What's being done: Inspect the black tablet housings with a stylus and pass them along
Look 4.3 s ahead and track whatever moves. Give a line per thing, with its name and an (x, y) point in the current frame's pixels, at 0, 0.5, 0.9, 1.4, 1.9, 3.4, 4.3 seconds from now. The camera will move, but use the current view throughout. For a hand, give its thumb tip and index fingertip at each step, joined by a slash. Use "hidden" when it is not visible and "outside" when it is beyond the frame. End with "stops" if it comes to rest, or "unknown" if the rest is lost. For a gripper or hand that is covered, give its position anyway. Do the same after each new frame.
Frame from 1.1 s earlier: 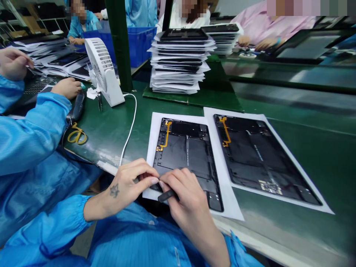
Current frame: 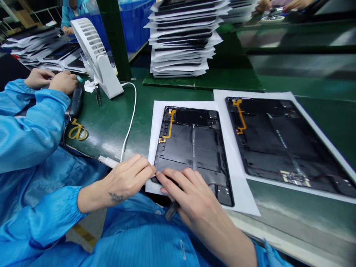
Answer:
black stylus: (172, 210) (168, 210) (201, 197) hidden hidden hidden (187, 241)
left hand: (151, 173)/(155, 172) (140, 179)/(153, 171) (145, 180)/(153, 174) (159, 183)/(164, 156) (157, 181)/(163, 156) (156, 181)/(164, 156) (146, 180)/(158, 176)
right hand: (166, 187)/(157, 176) (171, 187)/(155, 174) (179, 183)/(182, 157) (170, 181)/(158, 171) (170, 180)/(157, 176) (166, 181)/(154, 176) (173, 200)/(159, 186)

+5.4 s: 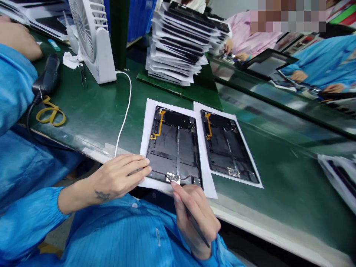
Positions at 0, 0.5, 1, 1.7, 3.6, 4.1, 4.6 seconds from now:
black stylus: (194, 221) (184, 181) (185, 184) (189, 222) (208, 178) hidden hidden
black tablet housing on white sheet: (228, 145) (228, 145) (228, 145) (228, 145) (257, 152) (260, 160) (260, 169)
left hand: (141, 174)/(151, 170) (149, 180)/(157, 171) (139, 175)/(148, 172) (157, 180)/(166, 172) unknown
right hand: (178, 195)/(172, 185) (164, 171)/(156, 172) (170, 175)/(165, 177) (172, 196)/(163, 190) (208, 174)/(207, 173) (229, 168)/(221, 156) outside

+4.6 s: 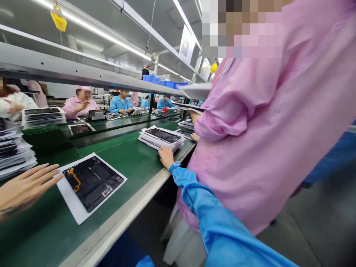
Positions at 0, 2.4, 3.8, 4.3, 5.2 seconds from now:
black stylus: hidden hidden (87, 261) (77, 264) hidden
stack of tablet housings with white sheets: (162, 139) (128, 145) (119, 150) stops
right hand: (155, 156)/(156, 150) (110, 168)/(109, 161) (91, 230)/(81, 248) (73, 240)/(62, 259) outside/(55, 257)

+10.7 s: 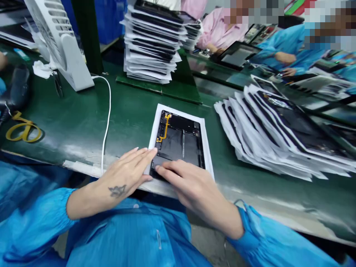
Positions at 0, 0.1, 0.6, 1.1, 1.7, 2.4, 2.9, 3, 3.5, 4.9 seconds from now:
black stylus: hidden hidden (191, 223) (184, 227) (207, 204) (189, 183) (189, 183) (194, 184) (191, 186) (199, 218)
left hand: (152, 174)/(157, 153) (144, 173)/(153, 157) (143, 176)/(154, 169) (142, 175)/(155, 169) (151, 177)/(161, 169) (154, 178)/(160, 171) (154, 177)/(161, 170) (151, 177)/(160, 169) (150, 173)/(154, 169) (165, 182)/(167, 177)
right hand: (170, 174)/(159, 171) (188, 175)/(184, 161) (168, 192)/(164, 185) (165, 191)/(161, 185) (182, 183)/(176, 178) (167, 173)/(160, 174) (169, 173)/(162, 175) (172, 172)/(165, 174) (169, 174)/(162, 175) (180, 192)/(171, 187)

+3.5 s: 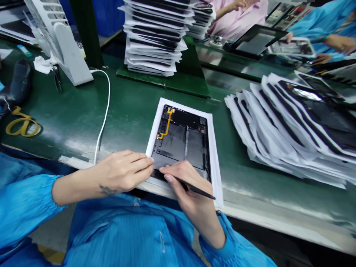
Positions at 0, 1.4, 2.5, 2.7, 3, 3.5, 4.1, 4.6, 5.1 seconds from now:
black stylus: (190, 187) (199, 222) (214, 204) (217, 204) (216, 211) (249, 197) (224, 156) (220, 147) (217, 140)
black tablet housing on white sheet: (183, 143) (183, 143) (183, 143) (183, 143) (183, 143) (183, 143) (188, 73) (180, 24) outside
left hand: (146, 171)/(152, 167) (163, 181)/(166, 176) (156, 175)/(168, 174) (154, 174)/(168, 175) (160, 180)/(170, 176) (154, 138)/(152, 118) (188, 23)/(178, 29) unknown
right hand: (167, 173)/(159, 174) (179, 193)/(169, 187) (184, 183)/(177, 183) (186, 182)/(179, 183) (186, 185)/(178, 186) (223, 181)/(205, 179) (212, 154)/(195, 158) unknown

